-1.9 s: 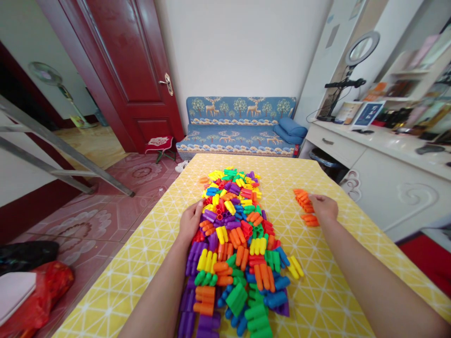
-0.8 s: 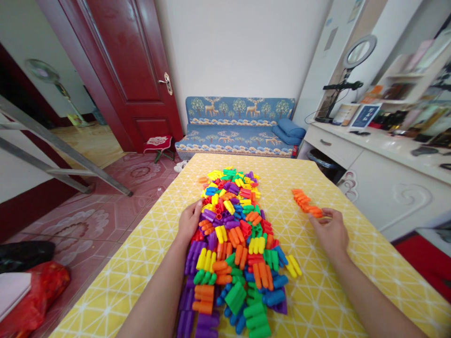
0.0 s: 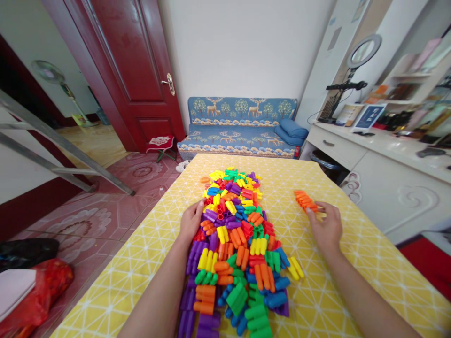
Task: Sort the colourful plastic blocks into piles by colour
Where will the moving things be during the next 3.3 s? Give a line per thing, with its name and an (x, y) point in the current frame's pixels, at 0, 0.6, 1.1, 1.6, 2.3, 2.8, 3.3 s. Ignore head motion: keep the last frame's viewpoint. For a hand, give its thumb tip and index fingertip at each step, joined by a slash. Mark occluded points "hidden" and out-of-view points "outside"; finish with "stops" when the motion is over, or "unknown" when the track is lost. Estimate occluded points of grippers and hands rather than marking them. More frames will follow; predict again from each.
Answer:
orange plastic block: (256, 219) (256, 218) (311, 213) stops
orange plastic block: (235, 238) (235, 238) (235, 238) (235, 238) (235, 238) (234, 240) (287, 217)
right hand: (310, 209)/(314, 203) (261, 222)/(252, 212) (309, 218)/(309, 210) (314, 221)/(316, 226) (254, 238)/(245, 230) (236, 238)/(230, 232) (286, 216)/(286, 210)

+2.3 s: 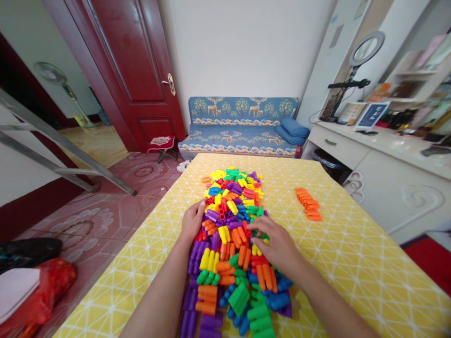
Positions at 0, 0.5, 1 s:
orange plastic block: (236, 238) (236, 241) (289, 217)
right hand: (255, 238)/(247, 230) (238, 238)/(232, 233) (288, 216)/(288, 211)

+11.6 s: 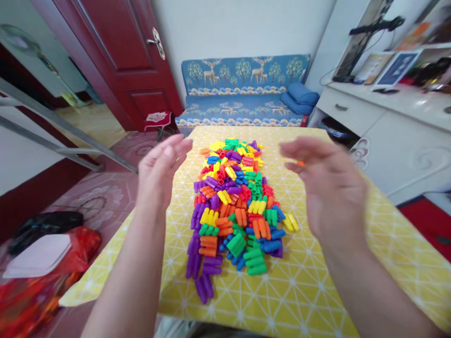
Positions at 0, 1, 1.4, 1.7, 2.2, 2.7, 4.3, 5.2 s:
red plastic block: (242, 204) (240, 199) (266, 185) (338, 189) (331, 193) (289, 192) (278, 203) (278, 203)
purple plastic block: hidden hidden hidden hidden hidden hidden (292, 180) (312, 195)
left hand: (168, 150)/(174, 141) (200, 176)/(201, 174) stops

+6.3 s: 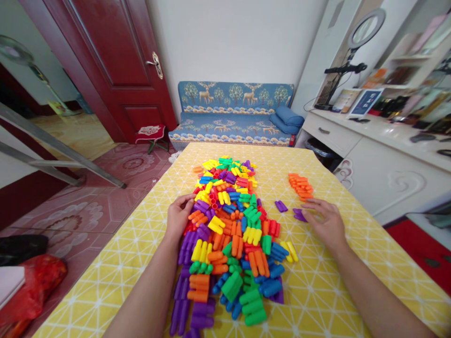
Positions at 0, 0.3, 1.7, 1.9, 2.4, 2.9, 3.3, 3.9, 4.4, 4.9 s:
bunch of orange plastic blocks: (301, 187) (299, 186) (301, 167) (301, 167) (302, 168) (306, 171) stops
right hand: (303, 209)/(303, 205) (293, 194)/(298, 177) (293, 172)/(296, 168) (294, 171)/(296, 167) (294, 171)/(300, 163) (296, 180)/(299, 181) (299, 187)/(295, 184) (299, 196)/(298, 195) stops

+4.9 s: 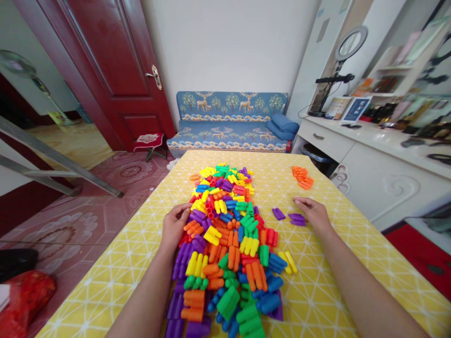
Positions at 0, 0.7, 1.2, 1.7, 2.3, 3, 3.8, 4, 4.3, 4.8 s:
purple plastic block: (297, 220) (297, 220) (294, 210) (291, 201) (277, 177) stops
purple plastic block: (278, 214) (278, 214) (278, 214) (278, 214) (278, 214) (278, 214) (268, 187) (266, 186) (266, 182) (265, 176)
right hand: (295, 200)/(295, 200) (234, 194)/(230, 186) (262, 210)/(259, 206) (288, 202)/(287, 196) (276, 180)/(278, 172) (279, 201)/(284, 188) (272, 191)/(268, 184) (269, 197)/(263, 196) (263, 192)/(258, 184) (258, 187)/(257, 178)

